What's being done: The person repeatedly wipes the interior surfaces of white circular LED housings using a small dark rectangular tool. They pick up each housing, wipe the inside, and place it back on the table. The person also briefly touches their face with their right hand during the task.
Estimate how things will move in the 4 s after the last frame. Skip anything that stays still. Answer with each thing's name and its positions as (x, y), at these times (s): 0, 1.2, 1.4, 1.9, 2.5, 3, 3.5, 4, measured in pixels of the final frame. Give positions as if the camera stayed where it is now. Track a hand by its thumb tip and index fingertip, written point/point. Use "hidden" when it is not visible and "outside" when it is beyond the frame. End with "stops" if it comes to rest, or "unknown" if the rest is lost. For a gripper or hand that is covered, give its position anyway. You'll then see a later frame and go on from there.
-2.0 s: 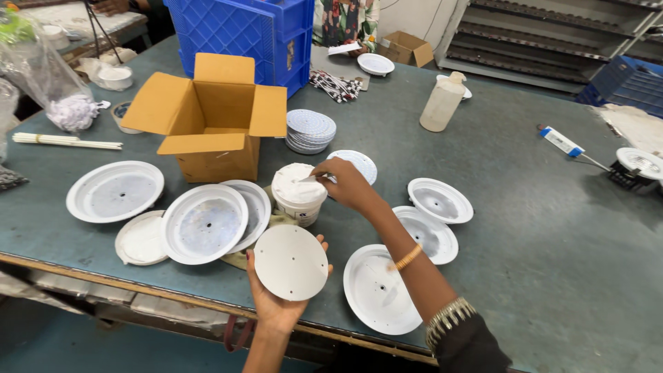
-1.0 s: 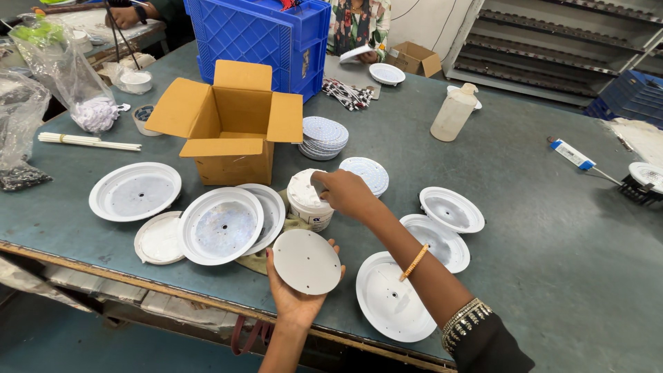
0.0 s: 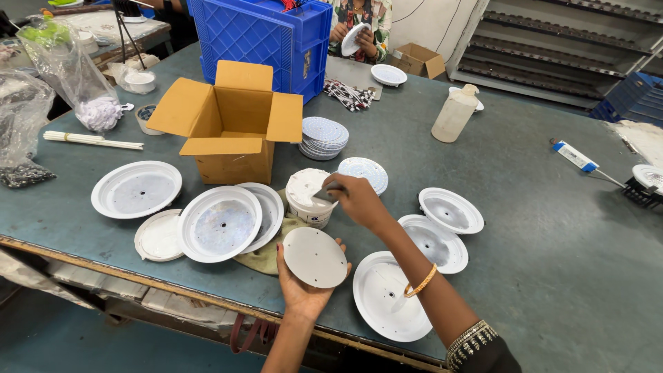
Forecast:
dark rectangular scraper: (327, 193) (333, 255) (342, 267) (391, 265) (389, 293) (367, 308) (385, 275) (389, 301)
round LED board: (315, 257) (335, 262) (343, 264) (352, 278) (367, 286) (364, 285) (367, 292) (365, 287)
left hand: (276, 247)/(316, 232) (302, 250)/(342, 235) (311, 250)/(349, 237) (326, 260)/(358, 253) (360, 266)/(378, 267) (342, 247)/(381, 264) (346, 250)/(383, 265) (344, 254)/(379, 263)
right hand: (331, 194)/(327, 187) (349, 292)/(333, 261) (359, 303)/(344, 273) (391, 269)/(392, 257) (380, 292)/(381, 270) (385, 323)/(368, 310) (402, 289)/(386, 271) (398, 312)/(389, 291)

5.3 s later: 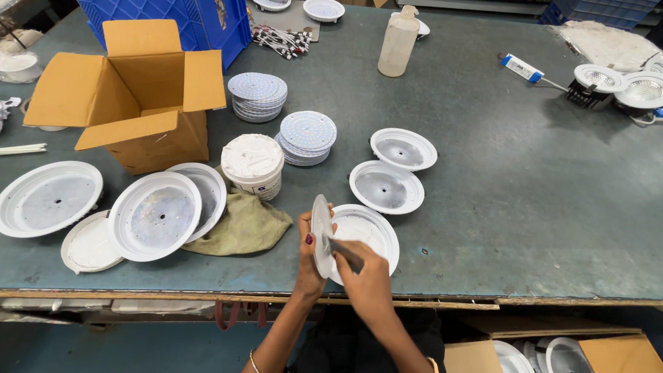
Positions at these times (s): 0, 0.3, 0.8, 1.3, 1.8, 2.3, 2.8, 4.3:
dark rectangular scraper: (344, 253) (359, 247) (343, 258) (366, 233) (371, 237) (346, 304) (351, 258) (507, 260)
round LED board: (322, 236) (323, 240) (323, 243) (338, 246) (339, 255) (332, 252) (327, 248) (351, 246)
left hand: (311, 235)/(321, 211) (308, 240)/(324, 218) (309, 248)/(325, 220) (333, 272)/(339, 219) (324, 251)/(344, 231) (305, 233)/(344, 225) (294, 229)/(336, 219) (359, 261)/(342, 221)
right hand: (336, 255)/(334, 241) (345, 251)/(343, 238) (346, 265)/(341, 244) (360, 235)/(355, 233) (362, 239)/(364, 224) (340, 297)/(336, 276) (362, 272)/(349, 248) (515, 269)/(508, 265)

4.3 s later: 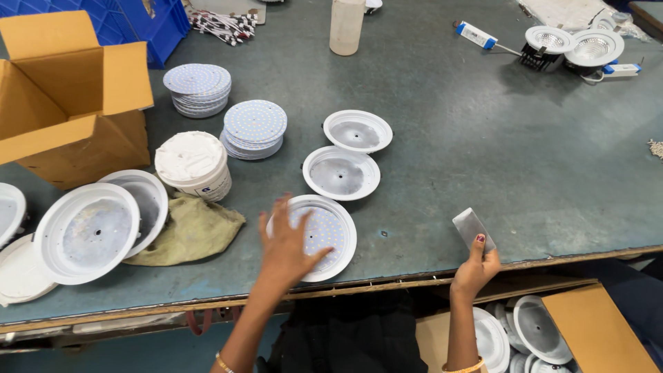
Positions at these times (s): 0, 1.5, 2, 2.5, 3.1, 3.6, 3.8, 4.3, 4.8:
dark rectangular scraper: (473, 230) (381, 153) (368, 162) (315, 200) (260, 136) (218, 154) (218, 156) (213, 141) (216, 138)
round LED board: (317, 236) (535, 155) stops
white circular LED housing: (313, 237) (535, 153) stops
white circular LED housing: (341, 173) (378, 166) (381, 174) (325, 205) (304, 215) stops
left hand: (327, 250)/(306, 212) outside/(375, 315) unknown
right hand: (481, 237)/(475, 234) (392, 160)/(385, 146) (374, 167)/(372, 153) (325, 200)/(318, 190) (276, 139)/(264, 131) (235, 148)/(215, 148) (231, 151)/(218, 151) (213, 139)/(201, 123) (215, 134)/(205, 116)

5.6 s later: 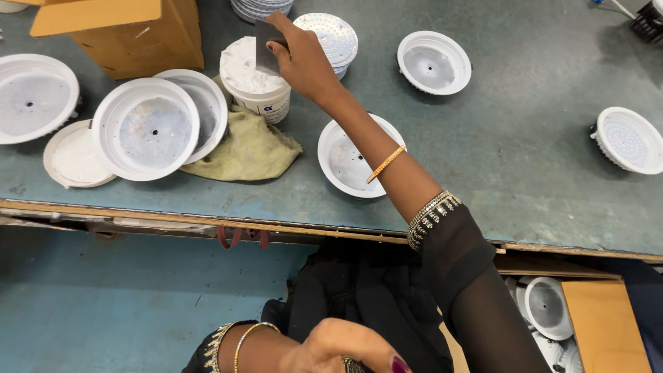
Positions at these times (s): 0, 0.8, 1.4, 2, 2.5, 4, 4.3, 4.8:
dark rectangular scraper: (269, 48) (275, 44) (313, 51) (373, 141) (371, 165) (378, 189) (392, 175) (378, 215)
white circular LED housing: (362, 155) (362, 155) (362, 155) (361, 155) (363, 159) (378, 172) (382, 175) (388, 181)
left hand: outside/(370, 347) outside/(370, 341) (312, 166)/(294, 149) (334, 129)/(347, 130) (330, 126)/(351, 129) (352, 139)/(367, 129) (361, 144)/(371, 131) (372, 168)/(374, 145)
right hand: (270, 43)/(267, 20) (277, 40)/(277, 23) (319, 51)/(328, 37) (383, 159)/(374, 139) (382, 187)/(371, 165) (382, 209)/(367, 199) (400, 185)/(393, 172) (376, 219)/(375, 202)

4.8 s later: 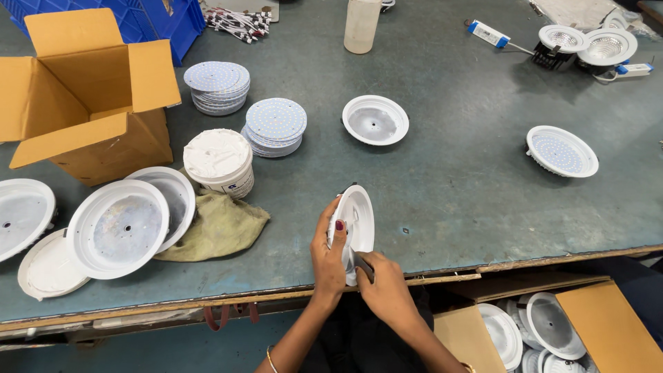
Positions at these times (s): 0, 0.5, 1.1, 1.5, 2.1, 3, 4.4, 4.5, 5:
dark rectangular scraper: (359, 264) (367, 231) (354, 217) (374, 240) (379, 237) (373, 219) (356, 226) (350, 221) (368, 228)
white circular LED housing: (352, 232) (351, 238) (347, 240) (347, 244) (355, 251) (354, 245) (352, 240) stops
left hand: (340, 221)/(340, 199) (337, 227)/(336, 204) (331, 235)/(330, 210) (329, 241)/(328, 216) (338, 257)/(337, 228) (337, 241)/(337, 213) (327, 227)/(332, 205) stops
right hand: (359, 268)/(355, 252) (369, 236)/(360, 221) (359, 229)/(358, 214) (372, 245)/(369, 233) (376, 234)/(371, 240) (368, 224)/(365, 215) (359, 239)/(352, 223) (360, 234)/(350, 216) (370, 238)/(363, 221)

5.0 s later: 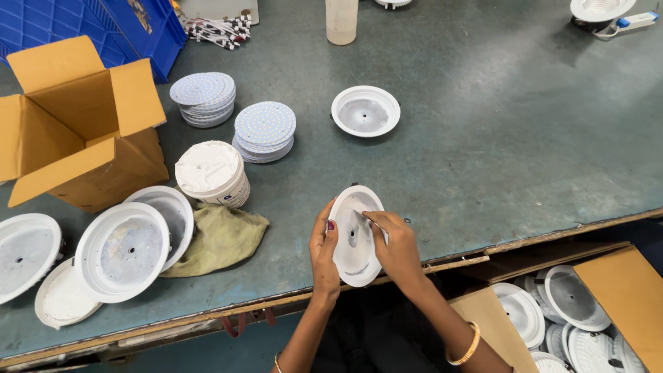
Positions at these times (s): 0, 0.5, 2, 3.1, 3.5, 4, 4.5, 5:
dark rectangular scraper: (371, 222) (371, 240) (396, 218) (326, 136) (245, 160) (241, 155) (255, 150) (292, 184)
white circular LED housing: (356, 235) (357, 236) (361, 213) stops
round LED board: (265, 122) (265, 122) (266, 127) (294, 231) (295, 228) (294, 227) (281, 220) (292, 207)
left hand: (331, 222)/(336, 201) (330, 225)/(334, 204) (293, 109)/(246, 96) (258, 243)/(302, 193) (251, 241)/(299, 198) (250, 239)/(296, 197) (238, 231)/(282, 194) (252, 219)/(293, 186)
right hand: (375, 231)/(365, 215) (368, 247)/(359, 231) (394, 223)/(393, 212) (333, 141)/(329, 133) (254, 158)/(241, 159) (246, 158)/(235, 145) (256, 152)/(259, 140) (302, 206)/(290, 183)

